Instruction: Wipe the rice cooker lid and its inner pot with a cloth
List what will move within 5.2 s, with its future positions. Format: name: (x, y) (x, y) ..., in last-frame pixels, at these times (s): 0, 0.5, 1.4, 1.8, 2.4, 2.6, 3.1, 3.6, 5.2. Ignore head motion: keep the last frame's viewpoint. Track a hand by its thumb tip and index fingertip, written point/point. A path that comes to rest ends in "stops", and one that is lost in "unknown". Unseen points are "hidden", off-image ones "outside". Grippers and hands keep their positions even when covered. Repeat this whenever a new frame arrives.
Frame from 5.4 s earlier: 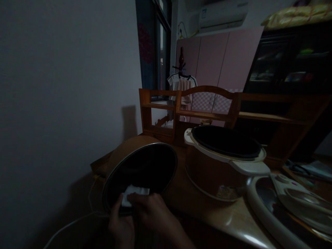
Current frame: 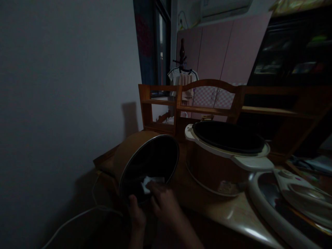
white wiping cloth: (151, 183) (152, 184) (151, 186) (149, 186) (150, 190) (151, 190) (152, 190) (152, 189) (155, 186)
right hand: (153, 199)/(145, 185) (153, 197)/(145, 185) (155, 197)/(145, 192) (156, 189)/(151, 185) (148, 179)/(150, 176) (149, 179)/(152, 175) (150, 176)/(154, 174) (152, 176)/(155, 173) (156, 201)/(153, 190)

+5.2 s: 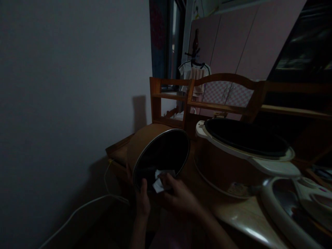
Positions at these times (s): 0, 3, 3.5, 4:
white wiping cloth: (163, 179) (155, 179) (166, 173) (165, 174)
right hand: (164, 193)/(161, 183) (156, 188)/(148, 182) (167, 183)/(162, 168) (166, 186)/(162, 172)

